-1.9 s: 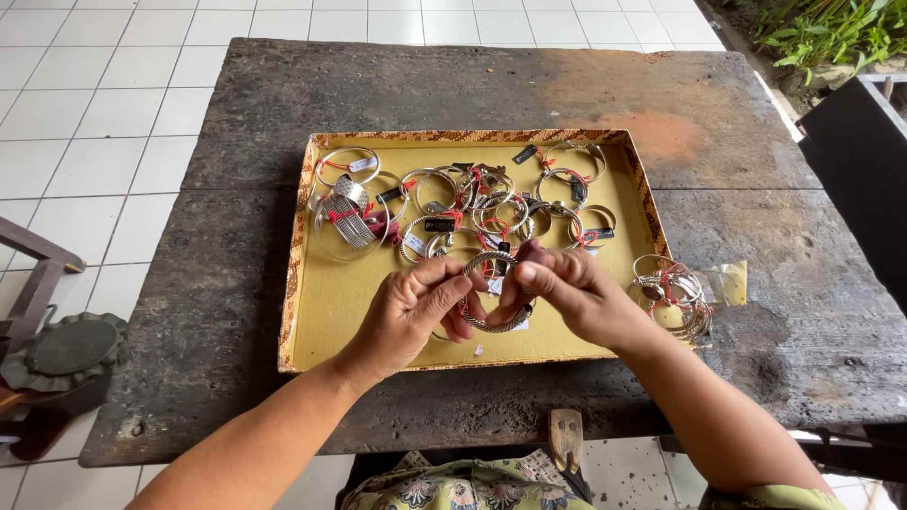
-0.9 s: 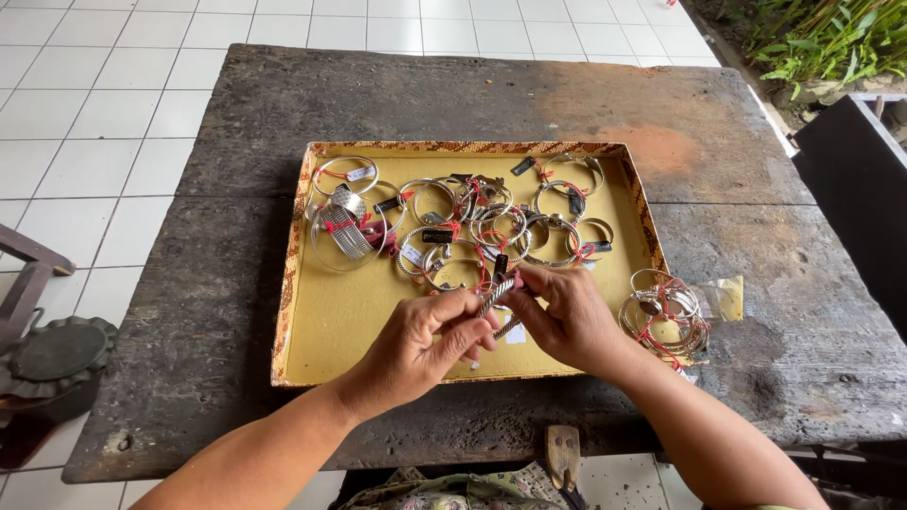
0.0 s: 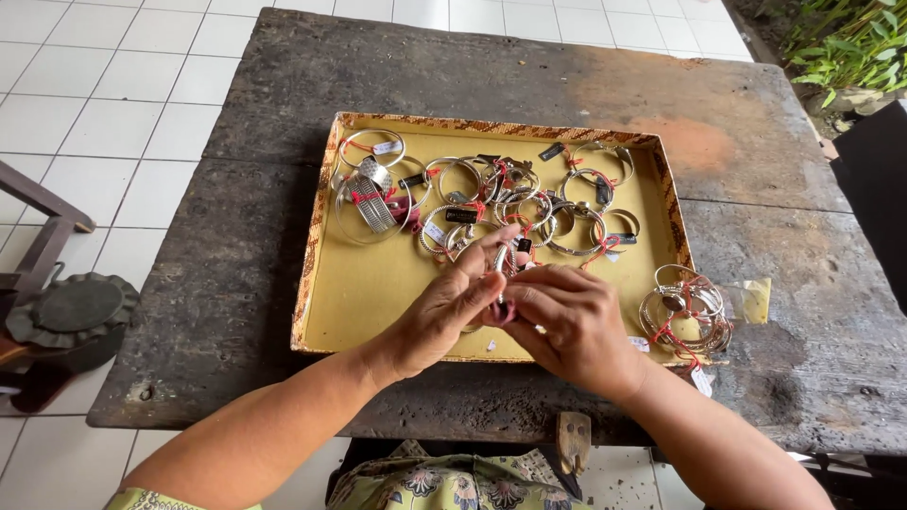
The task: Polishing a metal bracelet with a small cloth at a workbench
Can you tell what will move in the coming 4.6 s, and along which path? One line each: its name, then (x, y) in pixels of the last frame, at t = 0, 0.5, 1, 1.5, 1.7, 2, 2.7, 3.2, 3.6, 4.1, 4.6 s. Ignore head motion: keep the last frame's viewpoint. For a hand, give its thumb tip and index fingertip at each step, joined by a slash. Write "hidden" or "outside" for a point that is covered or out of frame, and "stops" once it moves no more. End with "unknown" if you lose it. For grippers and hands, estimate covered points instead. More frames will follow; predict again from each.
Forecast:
twisted silver cuff bracelet: (500, 276) (471, 267) (468, 267) (481, 284) (486, 286) (502, 297) (492, 299) (502, 320) (514, 307) (511, 276) (514, 285)
small maroon polishing cloth: (503, 307) (598, 233) (549, 261) (512, 309) (509, 310) (527, 308) (548, 270) (526, 302) (533, 276) (550, 269) (542, 277)
left hand: (495, 287)/(512, 244) (449, 240)/(504, 229) (438, 233)/(505, 239) (467, 253)/(499, 248) (488, 267)/(493, 262) (492, 274)/(494, 233) (478, 266)/(497, 273) (498, 280)/(515, 285) (491, 273)/(503, 275) (491, 273)/(490, 264) (505, 299)/(496, 288)
right hand: (498, 314)/(497, 301) (585, 233)/(547, 249) (543, 272)/(550, 257) (502, 320)/(512, 311) (498, 323)/(512, 317) (514, 314)/(519, 289) (554, 262)/(556, 257) (519, 302)/(533, 293) (534, 270)/(545, 260) (540, 273)/(556, 263) (536, 272)/(541, 265)

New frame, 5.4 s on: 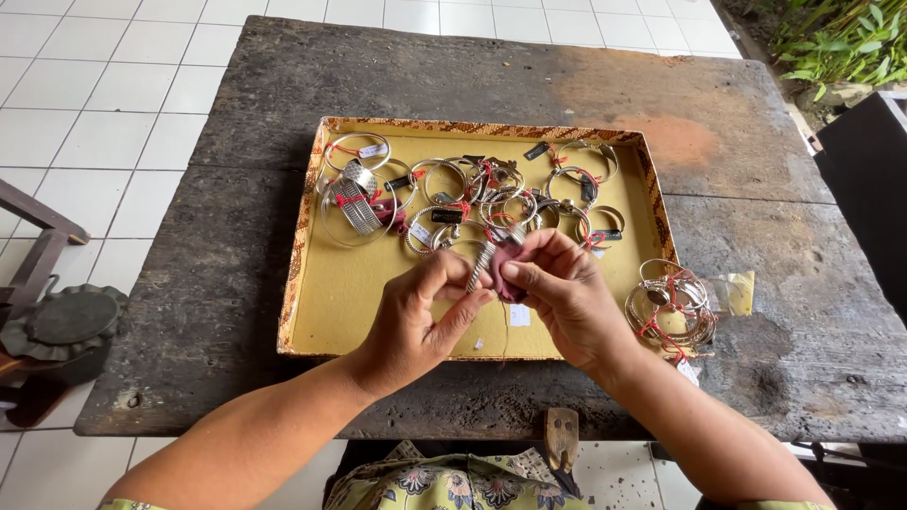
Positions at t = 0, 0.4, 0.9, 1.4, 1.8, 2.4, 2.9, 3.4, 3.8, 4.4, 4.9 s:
twisted silver cuff bracelet: (490, 262) (529, 294) (527, 299) (510, 289) (497, 265) (535, 288) (522, 291) (473, 248) (512, 271) (490, 267) (491, 263)
small maroon polishing cloth: (509, 272) (503, 282) (502, 274) (498, 263) (523, 256) (511, 277) (498, 267) (504, 238) (490, 265) (508, 226) (509, 236)
left hand: (486, 295)/(476, 288) (515, 329)/(513, 319) (508, 345)/(503, 336) (501, 326)/(489, 332) (481, 290)/(489, 293) (506, 329)/(515, 316) (512, 326)/(510, 329) (458, 266)/(471, 271) (492, 306)/(489, 308) (474, 282)/(481, 296) (480, 289)/(480, 284)
right hand: (506, 268)/(515, 253) (496, 275)/(501, 263) (492, 292)/(488, 271) (506, 272)/(509, 254) (526, 245)/(521, 232) (502, 280)/(494, 263) (487, 270)/(489, 255) (534, 241)/(532, 229) (494, 277)/(504, 268) (509, 257)/(534, 256) (513, 258)/(534, 254)

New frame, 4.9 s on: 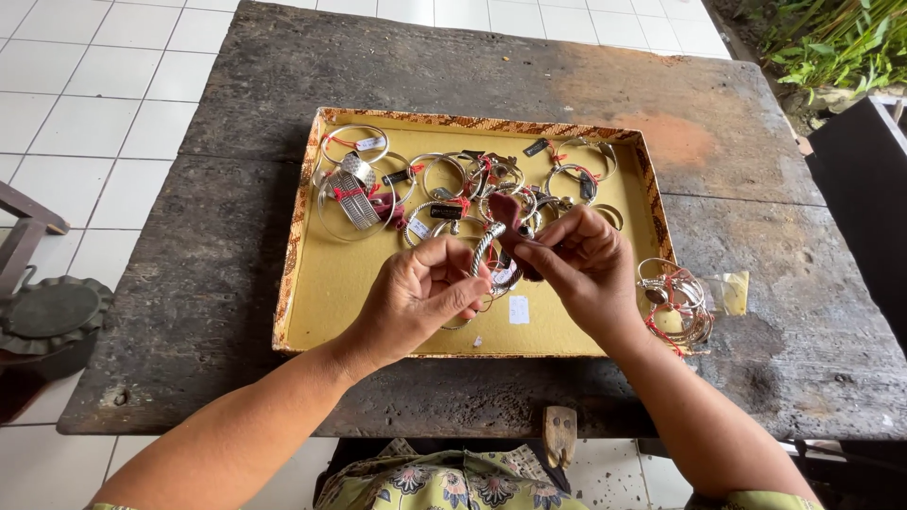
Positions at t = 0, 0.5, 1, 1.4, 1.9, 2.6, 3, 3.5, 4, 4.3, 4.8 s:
twisted silver cuff bracelet: (495, 258) (473, 232) (477, 227) (484, 243) (489, 247) (500, 264) (511, 291) (494, 274) (500, 264) (502, 292) (488, 262)
small maroon polishing cloth: (512, 231) (520, 221) (523, 233) (499, 254) (495, 271) (518, 267) (497, 274) (502, 273) (507, 267) (483, 272) (489, 289)
left hand: (484, 284)/(484, 279) (457, 237)/(463, 230) (466, 244)/(466, 237) (474, 256)/(477, 251) (452, 240)/(474, 252) (492, 304)/(490, 306) (516, 336)/(503, 337) (498, 301)/(498, 312) (479, 274)/(491, 288) (519, 331)/(512, 322) (459, 243)/(481, 250)
right hand: (515, 253)/(537, 249) (537, 235)/(555, 234) (530, 240)/(548, 242) (514, 250)/(520, 233) (528, 261)/(519, 261) (525, 249)/(524, 249) (496, 261)/(488, 262) (507, 265)/(511, 241) (522, 250)/(520, 236) (501, 273)/(509, 260) (504, 294)/(499, 291)

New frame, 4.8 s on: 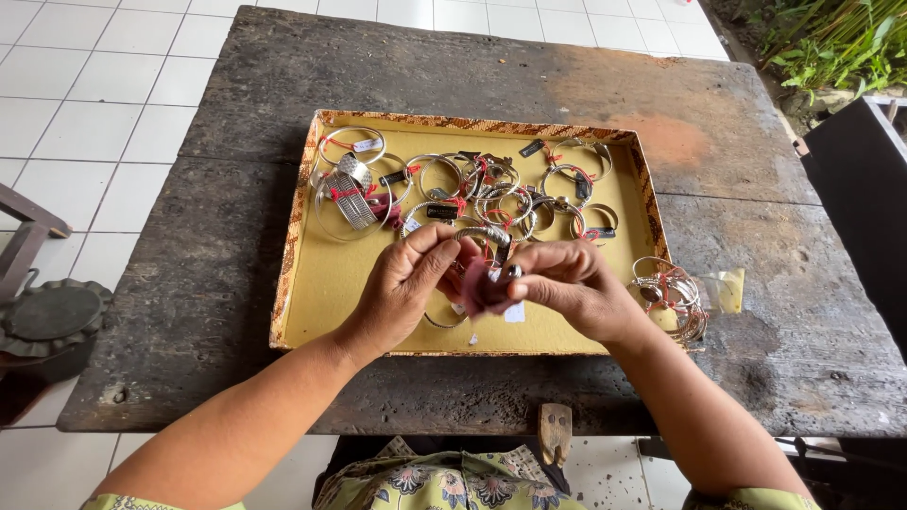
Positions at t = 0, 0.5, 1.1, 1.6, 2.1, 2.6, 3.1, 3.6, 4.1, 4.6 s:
twisted silver cuff bracelet: (482, 261) (496, 261) (494, 260) (486, 272) (493, 265) (494, 266) (502, 282) (511, 288) (504, 284) (530, 299)
small maroon polishing cloth: (483, 288) (507, 266) (508, 276) (503, 320) (511, 278) (509, 278) (492, 257) (501, 259) (499, 257) (490, 270)
left hand: (453, 242)/(476, 249) (477, 272)/(488, 277) (474, 273)/(483, 281) (464, 250)/(481, 258) (479, 294)/(483, 297) (489, 307)/(489, 307) (498, 314)/(492, 322) (512, 331)/(506, 326) (509, 323)/(507, 322) (497, 329)/(517, 323)
right hand: (498, 292)/(493, 289) (515, 252)/(523, 228) (504, 253)/(503, 216) (510, 293)/(499, 294) (508, 257)/(511, 236) (510, 256)/(507, 236) (494, 264)/(483, 249) (494, 263)/(492, 250) (509, 255)/(507, 244) (494, 273)/(491, 270)

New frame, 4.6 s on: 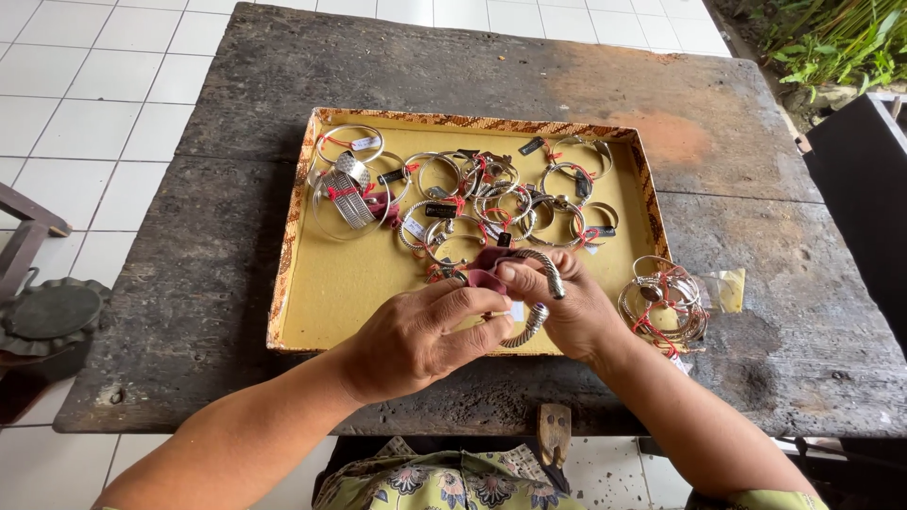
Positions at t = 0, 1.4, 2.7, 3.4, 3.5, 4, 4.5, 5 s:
twisted silver cuff bracelet: (530, 299) (478, 251) (482, 245) (490, 256) (490, 256) (477, 237) (482, 238) (498, 260)
small maroon polishing cloth: (490, 269) (494, 303) (499, 284) (507, 261) (517, 262) (535, 229) (506, 236) (514, 260)
left hand: (497, 330)/(517, 323) (448, 236)/(468, 231) (455, 235)/(472, 233) (481, 279)/(484, 279) (471, 263)/(482, 264) (454, 235)/(466, 240) (459, 239)/(469, 242) (496, 301)/(496, 301)
right hand: (495, 272)/(492, 269) (517, 277)/(511, 299) (515, 263)/(509, 276) (506, 255)/(502, 231) (517, 254)/(507, 249) (543, 216)/(533, 206) (526, 245)/(512, 251) (511, 252)/(517, 243)

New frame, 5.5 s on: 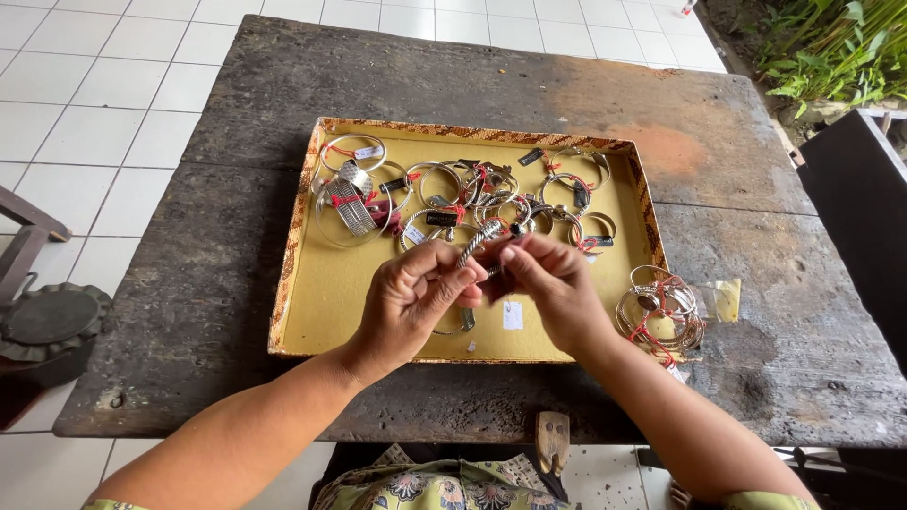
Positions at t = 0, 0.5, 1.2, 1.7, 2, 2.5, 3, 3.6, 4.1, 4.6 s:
twisted silver cuff bracelet: (486, 252) (523, 294) (479, 269) (484, 249) (487, 280) (506, 288) (472, 306) (488, 282) stops
small maroon polishing cloth: (500, 268) (488, 278) (497, 275) (509, 277) (533, 227) (516, 269) (515, 270) (514, 271) (501, 276) (494, 262)
left hand: (468, 275)/(480, 280) (515, 330)/(513, 332) (449, 252)/(465, 272) (462, 251)/(473, 247) (470, 262)/(486, 266) (482, 277)/(496, 283) (479, 276)/(489, 286) (478, 276)/(495, 270) (477, 272)/(483, 275) (473, 275)/(482, 276)
right hand: (494, 250)/(484, 259) (488, 266)/(482, 257) (506, 269)/(503, 247) (522, 245)/(509, 238) (551, 222)/(537, 201) (522, 254)/(516, 244) (492, 283)/(468, 270) (520, 244)/(508, 234) (505, 266)/(496, 247) (505, 262)/(489, 243)

